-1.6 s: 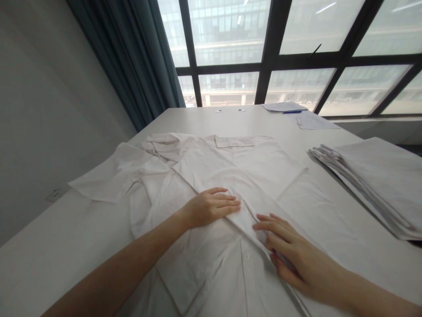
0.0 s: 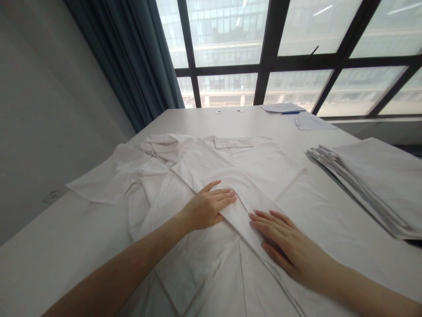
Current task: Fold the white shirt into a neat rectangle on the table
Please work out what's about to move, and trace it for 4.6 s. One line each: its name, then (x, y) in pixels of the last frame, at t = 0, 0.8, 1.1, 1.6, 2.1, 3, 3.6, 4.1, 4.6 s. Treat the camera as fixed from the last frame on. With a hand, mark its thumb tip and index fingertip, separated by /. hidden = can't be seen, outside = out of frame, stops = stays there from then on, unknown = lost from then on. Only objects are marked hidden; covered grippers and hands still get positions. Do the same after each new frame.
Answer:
left hand: (228, 211)/(239, 202) (224, 215)/(240, 207) (224, 214)/(245, 207) (224, 214)/(242, 200) (225, 215)/(240, 198) (224, 224)/(248, 210) (225, 225)/(249, 208) (225, 224)/(245, 205) (229, 226)/(246, 206)
right hand: (265, 244)/(248, 225) (265, 246)/(247, 225) (265, 246)/(246, 225) (264, 248)/(245, 228) (264, 250)/(245, 229) (268, 233)/(253, 223) (270, 245)/(249, 234) (274, 247)/(249, 240) (274, 225)/(256, 219)

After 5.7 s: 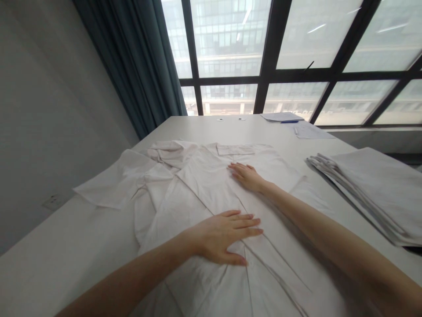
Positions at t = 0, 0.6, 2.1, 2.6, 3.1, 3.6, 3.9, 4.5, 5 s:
white shirt: (236, 217) (237, 212) (236, 206) (239, 212) (241, 216) stops
left hand: (249, 269)/(267, 234) (237, 209)/(240, 190) (213, 155)/(207, 148) (201, 159)/(201, 152) (215, 175)/(212, 164) (213, 174)/(211, 165) (224, 190)/(224, 176) (202, 181)/(203, 173) (206, 186)/(209, 177)
right hand: (234, 173)/(228, 167) (268, 226)/(254, 212) (267, 223)/(253, 206) (268, 224)/(254, 206) (270, 227)/(256, 209) (271, 230)/(256, 211) (271, 234)/(256, 212) (296, 239)/(280, 219) (304, 235)/(288, 215)

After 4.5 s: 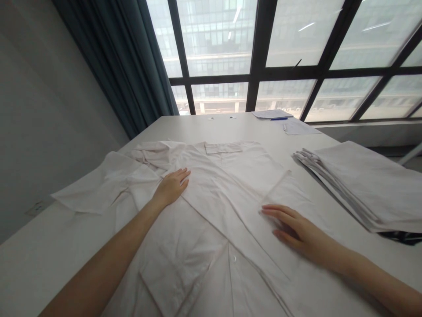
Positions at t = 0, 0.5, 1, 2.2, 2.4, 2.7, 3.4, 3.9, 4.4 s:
left hand: (187, 180)/(190, 173) (191, 185)/(195, 176) (200, 191)/(205, 180) (221, 212)/(233, 212) (220, 211)/(233, 212) (221, 214)/(235, 212) (225, 235)/(236, 212) (223, 216)/(235, 204) (213, 201)/(216, 185)
right hand: (274, 231)/(261, 214) (282, 227)/(269, 210) (280, 232)/(267, 222) (267, 254)/(248, 238) (268, 256)/(248, 242) (269, 260)/(249, 246) (277, 280)/(265, 278) (269, 275)/(264, 277) (266, 260)/(247, 237)

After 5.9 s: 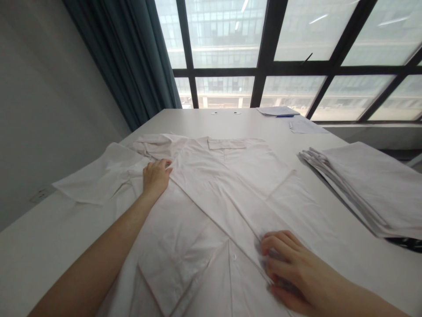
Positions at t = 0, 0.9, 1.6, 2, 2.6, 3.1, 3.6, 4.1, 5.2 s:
white shirt: (229, 211) (228, 212) (228, 203) (228, 199) (228, 181) (237, 215) (237, 241) (235, 239) (236, 235)
left hand: (170, 168)/(171, 164) (195, 177)/(198, 166) (191, 143)/(192, 137) (193, 143)/(191, 138) (183, 108)/(180, 107) (140, 212)/(154, 213) (169, 279)/(191, 246) (171, 306)/(196, 284) (140, 288)/(158, 264)
right hand: (274, 289)/(275, 286) (278, 237)/(268, 237) (260, 142)/(263, 139) (259, 132)/(261, 132) (276, 104)/(278, 103) (362, 210)/(345, 204) (336, 280)/(314, 236) (327, 299)/(300, 289) (355, 291)/(336, 272)

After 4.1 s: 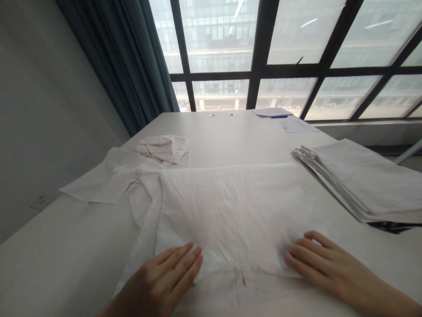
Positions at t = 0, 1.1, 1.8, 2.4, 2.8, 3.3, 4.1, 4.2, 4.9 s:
white shirt: (234, 224) (235, 223) (235, 222) (228, 199) stops
left hand: (183, 276)/(202, 262) (155, 268)/(168, 249) (166, 176)/(167, 171) (169, 153)/(168, 150) (204, 246)/(213, 222) (190, 235)/(203, 226) (194, 241)/(210, 234) (194, 240)/(209, 234) (201, 250)/(216, 246)
right hand: (308, 263)/(289, 260) (335, 262)/(321, 249) (271, 264)/(258, 255) (254, 234)/(243, 225) (255, 234)/(249, 228) (263, 231)/(254, 227) (286, 240)/(261, 240) (279, 238)/(262, 242) (273, 224)/(263, 232)

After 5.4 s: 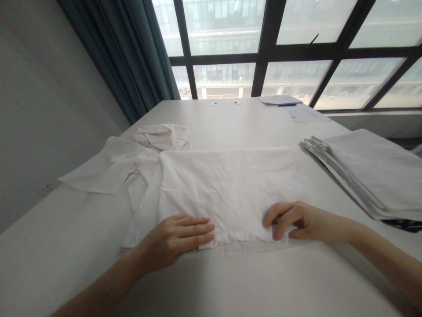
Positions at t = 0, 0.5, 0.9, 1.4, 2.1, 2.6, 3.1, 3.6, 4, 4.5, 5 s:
left hand: (197, 241)/(214, 238) (203, 251)/(212, 237) (203, 244)/(208, 239) (197, 235)/(202, 237) (201, 247)/(226, 240) (184, 209)/(194, 201) (164, 191)/(163, 179) (163, 195)/(164, 182) (165, 194)/(167, 182) stops
right hand: (285, 235)/(279, 246) (281, 234)/(270, 240) (282, 236)/(272, 243) (284, 235)/(275, 238) (271, 241)/(267, 237) (260, 248)/(238, 236) (262, 248)/(243, 238) (272, 250)/(252, 246) (288, 191)/(282, 189) (301, 198)/(307, 194) (316, 212)/(325, 207)

